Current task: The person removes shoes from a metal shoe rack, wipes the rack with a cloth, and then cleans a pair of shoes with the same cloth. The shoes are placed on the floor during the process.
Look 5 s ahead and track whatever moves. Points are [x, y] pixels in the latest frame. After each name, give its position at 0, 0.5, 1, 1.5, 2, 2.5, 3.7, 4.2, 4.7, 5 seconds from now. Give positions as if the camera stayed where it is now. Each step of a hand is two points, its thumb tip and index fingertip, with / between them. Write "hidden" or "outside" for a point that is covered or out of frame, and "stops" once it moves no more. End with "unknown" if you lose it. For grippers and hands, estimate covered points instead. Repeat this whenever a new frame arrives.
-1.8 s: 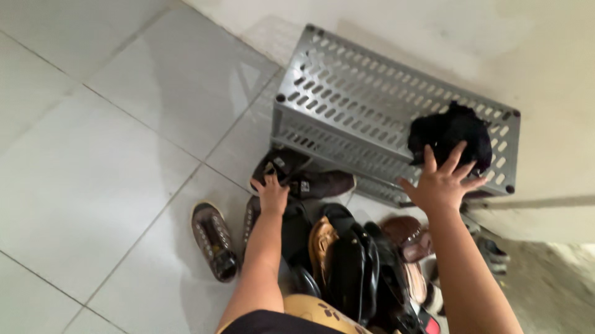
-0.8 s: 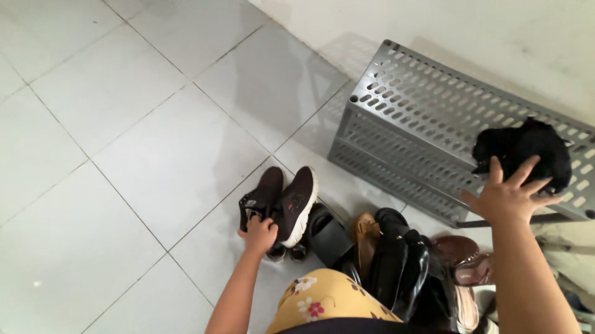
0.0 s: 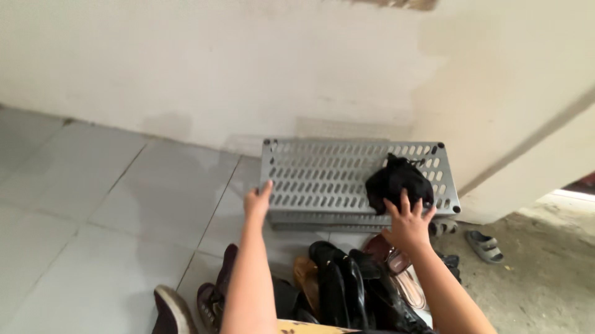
grey perforated shoe rack: [353, 181] [431, 228] [425, 267] [422, 261] [454, 291] [491, 265] [460, 281] [462, 272] [462, 275] [451, 263]
black cloth: [400, 186] [469, 225] [441, 239] [496, 266] [562, 272] outside [527, 255] [361, 240] [505, 222] [510, 241]
left hand: [271, 183]/[267, 193] [321, 217]/[322, 227] [315, 248]/[316, 250] [322, 238]/[324, 234] [331, 258]/[335, 255] [327, 257]/[332, 245] [333, 247]/[338, 244] [319, 239]/[336, 234] [339, 248]/[340, 244] [326, 236]/[324, 227]
right hand: [384, 234]/[388, 202] [456, 234]/[475, 225] [480, 244]/[483, 233] [538, 273]/[557, 265] outside outside [513, 249]/[547, 242] [332, 263]/[338, 232] [483, 227]/[508, 211] [479, 247]/[509, 238]

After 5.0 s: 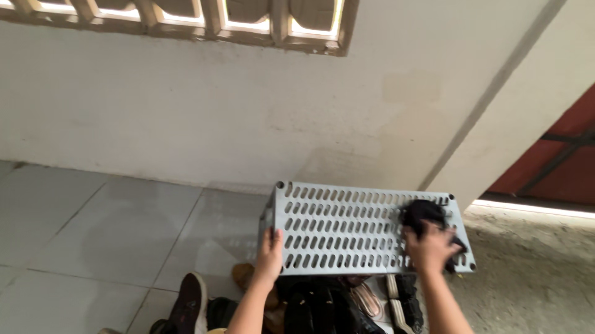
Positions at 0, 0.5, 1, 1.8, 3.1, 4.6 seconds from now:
grey perforated shoe rack: [367, 232] [368, 231] [369, 232] [375, 230] [374, 233] [379, 232]
black cloth: [428, 223] [316, 240] [441, 235] [426, 221] [462, 235] [339, 230]
right hand: [407, 231]/[428, 220] [307, 268]/[308, 245] [425, 237]/[440, 229] [415, 230]/[427, 219] [445, 231]/[457, 223] [328, 251]/[328, 230]

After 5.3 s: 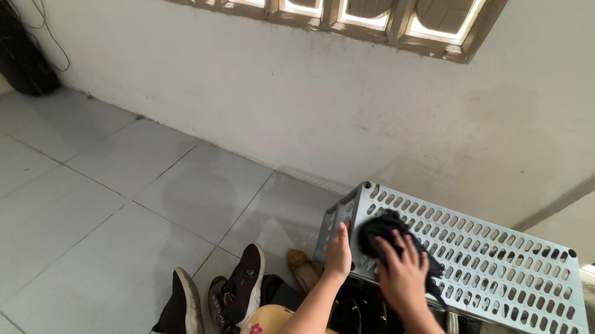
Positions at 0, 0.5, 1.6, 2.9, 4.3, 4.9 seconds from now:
grey perforated shoe rack: [460, 263] [461, 266] [467, 279] [464, 274] [451, 266] [447, 259]
black cloth: [392, 243] [465, 257] [422, 250] [400, 220] [499, 244] [434, 258]
left hand: [341, 224]/[356, 227] [343, 226]/[356, 225] [362, 231]/[360, 198] [347, 215]/[351, 205] [359, 223]/[353, 210] [358, 217]/[351, 208]
right hand: [378, 262]/[381, 239] [440, 253]/[452, 237] [401, 259]/[410, 241] [369, 219]/[381, 199] [472, 242]/[490, 232] [419, 284]/[424, 259]

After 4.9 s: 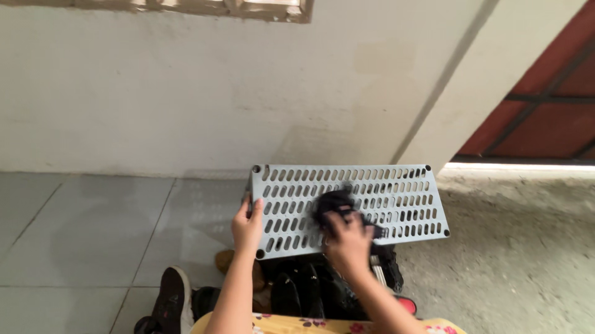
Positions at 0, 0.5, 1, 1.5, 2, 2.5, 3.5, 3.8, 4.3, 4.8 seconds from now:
grey perforated shoe rack: [346, 209] [354, 211] [350, 200] [338, 201] [334, 201] [368, 196] [372, 211] [371, 210] [369, 221] [339, 201]
black cloth: [338, 212] [425, 216] [443, 223] [349, 226] [391, 209] [355, 215] [316, 252] [319, 250] [416, 213] [371, 213]
left hand: [261, 201]/[254, 194] [273, 219]/[267, 207] [239, 221]/[242, 204] [240, 222]/[246, 211] [246, 228]/[251, 212] [244, 229]/[249, 210] [282, 217]/[271, 198] [292, 221]/[276, 201] [297, 233]/[286, 212] [248, 227]/[240, 207]
right hand: [332, 238]/[331, 215] [412, 226]/[425, 212] [455, 213]/[443, 197] [363, 216]/[346, 208] [420, 196]/[401, 193] [361, 199]/[356, 197] [317, 278]/[317, 258] [324, 258]/[324, 245] [420, 212]/[432, 203] [372, 224]/[371, 230]

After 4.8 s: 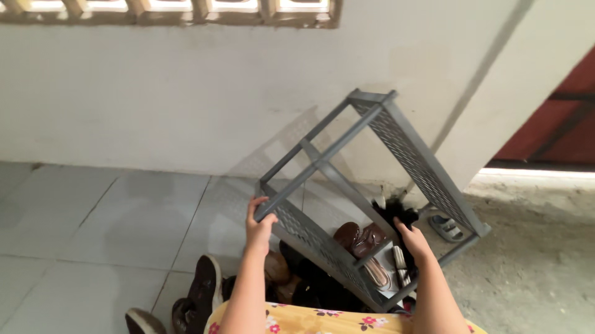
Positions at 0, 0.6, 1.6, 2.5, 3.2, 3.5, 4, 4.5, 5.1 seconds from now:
grey perforated shoe rack: [363, 199] [367, 207] [446, 193] [364, 201] [362, 206] [388, 204] [381, 207] [376, 205] [357, 207]
black cloth: [395, 213] [351, 195] [446, 188] [376, 252] [361, 229] [369, 247] [364, 243] [346, 245] [370, 232]
left hand: [275, 219]/[268, 200] [269, 229]/[265, 205] [291, 215]/[288, 205] [258, 212]/[267, 218] [276, 207]/[286, 212] [300, 216]/[305, 207] [297, 209]/[303, 209] [299, 206]/[306, 204] [285, 203]/[290, 198]
right hand: [396, 224]/[395, 231] [362, 207]/[362, 208] [438, 197]/[454, 202] [393, 218]/[407, 221] [347, 246]/[349, 237] [348, 240]/[359, 222] [355, 239]/[357, 224] [318, 248]/[319, 234] [393, 212]/[397, 208]

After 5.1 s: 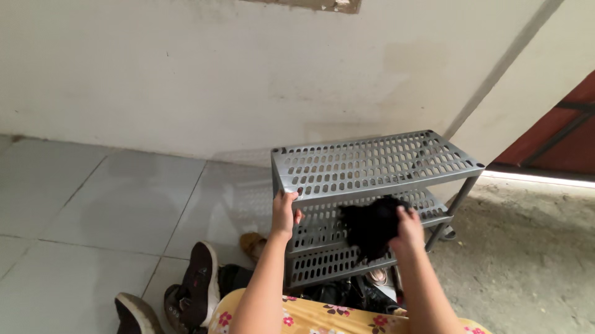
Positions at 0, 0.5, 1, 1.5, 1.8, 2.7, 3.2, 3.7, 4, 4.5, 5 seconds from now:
grey perforated shoe rack: [367, 199] [370, 201] [373, 199] [376, 188] [383, 190] [382, 195] [381, 197] [374, 199] [374, 202] [366, 202] [394, 194]
black cloth: [374, 225] [394, 211] [373, 225] [342, 226] [407, 217] [408, 222] [334, 225] [422, 228] [426, 241] [407, 252] [399, 239]
left hand: [293, 193]/[297, 188] [293, 190]/[299, 189] [294, 198]/[300, 194] [287, 208]/[293, 203] [283, 207]/[290, 202] [295, 200]/[301, 198] [305, 194]/[309, 192] [320, 206]/[314, 199] [309, 219]/[302, 206] [301, 219]/[289, 223] [321, 208]/[314, 212]
right hand: [399, 206]/[402, 202] [408, 204]/[411, 197] [355, 233]/[368, 215] [337, 213]/[339, 204] [394, 206]/[411, 196] [404, 229]/[414, 219] [337, 240]/[343, 223] [428, 226]/[426, 230] [436, 242]/[426, 231] [424, 249]/[411, 239] [385, 232]/[393, 231]

